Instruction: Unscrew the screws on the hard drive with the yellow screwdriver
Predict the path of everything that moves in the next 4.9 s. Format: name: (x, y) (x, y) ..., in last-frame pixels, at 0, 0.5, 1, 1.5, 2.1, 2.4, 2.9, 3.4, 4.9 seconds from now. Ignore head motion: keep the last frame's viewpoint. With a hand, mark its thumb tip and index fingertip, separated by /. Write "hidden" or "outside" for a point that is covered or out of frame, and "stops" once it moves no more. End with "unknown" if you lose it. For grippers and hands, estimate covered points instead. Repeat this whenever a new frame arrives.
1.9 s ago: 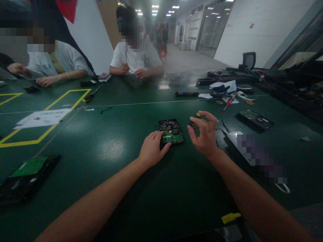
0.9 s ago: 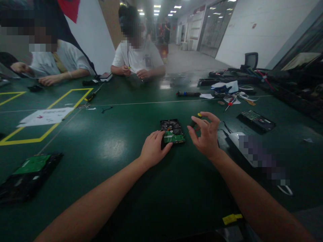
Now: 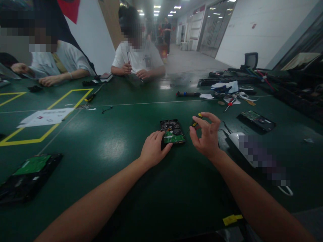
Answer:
right hand: (193, 129)/(193, 118) (194, 129)/(197, 115) (194, 128)/(200, 111) (192, 129)/(198, 112) stops

